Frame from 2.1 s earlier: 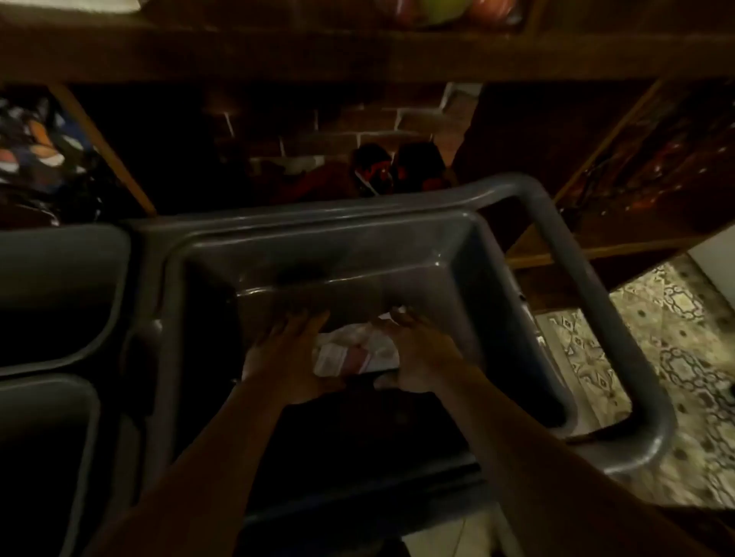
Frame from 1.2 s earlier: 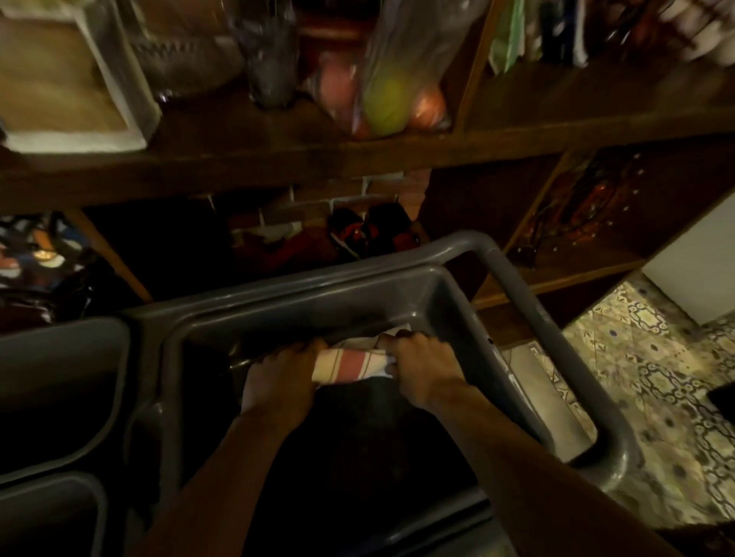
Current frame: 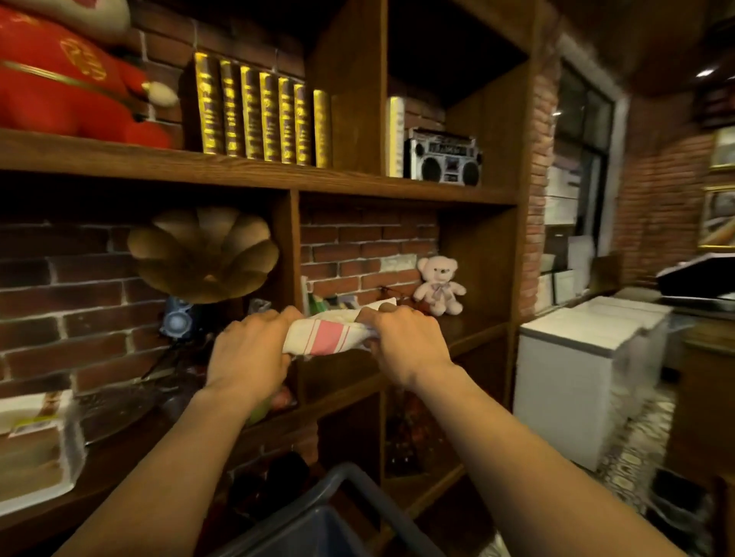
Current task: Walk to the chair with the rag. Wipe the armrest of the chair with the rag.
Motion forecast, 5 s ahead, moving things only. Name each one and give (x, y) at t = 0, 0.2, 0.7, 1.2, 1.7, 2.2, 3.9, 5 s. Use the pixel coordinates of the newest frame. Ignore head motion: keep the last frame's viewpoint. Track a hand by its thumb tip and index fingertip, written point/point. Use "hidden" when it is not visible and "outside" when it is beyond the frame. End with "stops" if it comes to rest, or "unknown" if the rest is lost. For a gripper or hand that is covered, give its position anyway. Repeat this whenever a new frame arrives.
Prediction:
white rag with red stripe: (330, 334) (412, 331) (729, 387) outside outside outside outside outside
left hand: (293, 353)/(303, 316) (379, 346)/(390, 308) (677, 394)/(689, 354) outside outside outside outside outside
right hand: (366, 334)/(354, 311) (451, 334)/(439, 309) outside outside outside outside outside outside

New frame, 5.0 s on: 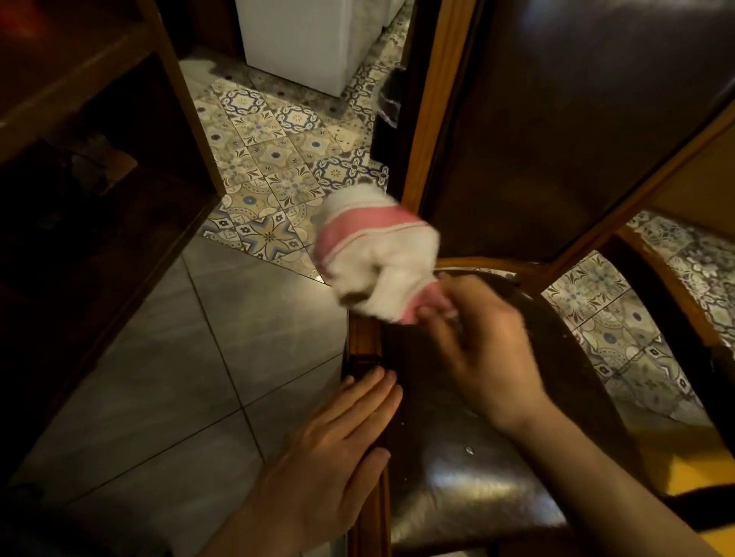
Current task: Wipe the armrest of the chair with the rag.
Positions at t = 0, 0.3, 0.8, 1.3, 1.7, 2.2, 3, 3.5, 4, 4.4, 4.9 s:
white rag with red stripe: (377, 255) (328, 314) (332, 231) (331, 274) (325, 319) (349, 430) outside outside outside outside outside
left hand: (387, 441)/(401, 387) (389, 449)/(401, 393) (390, 449)/(400, 394) (395, 459)/(403, 394) (394, 501)/(407, 405) (360, 472)/(373, 364) outside outside outside outside outside
right hand: (428, 310)/(427, 302) (363, 330)/(332, 294) (357, 228)/(351, 214) (368, 304)/(357, 272) (370, 347)/(351, 306) (375, 441)/(362, 402) outside outside outside outside outside

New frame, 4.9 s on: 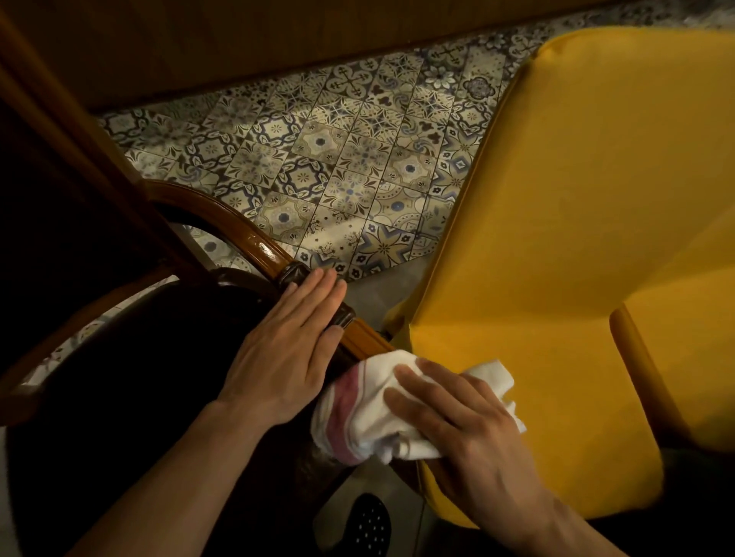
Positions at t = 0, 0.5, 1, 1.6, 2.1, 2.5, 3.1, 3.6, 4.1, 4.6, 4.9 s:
white rag with red stripe: (385, 408) (360, 369) (382, 331) (208, 270) (166, 229) (159, 231) (233, 285) (255, 304) (285, 359) (223, 319) hidden
left hand: (335, 320)/(340, 278) (332, 321)/(341, 281) (330, 318)/(339, 280) (349, 329)/(340, 284) (351, 329)/(339, 278) (346, 328)/(337, 278) (349, 332)/(337, 279) (273, 356)/(256, 330) (288, 375)/(281, 334) (148, 324)/(149, 248) unknown
right hand: (411, 427)/(389, 395) (361, 393)/(347, 348) (431, 313)/(417, 293) (273, 257)/(237, 242) (189, 218)/(168, 205) (190, 216)/(162, 206) (273, 266)/(238, 253) (295, 301)/(268, 288) (290, 369)/(268, 344) (259, 368)/(250, 253) unknown

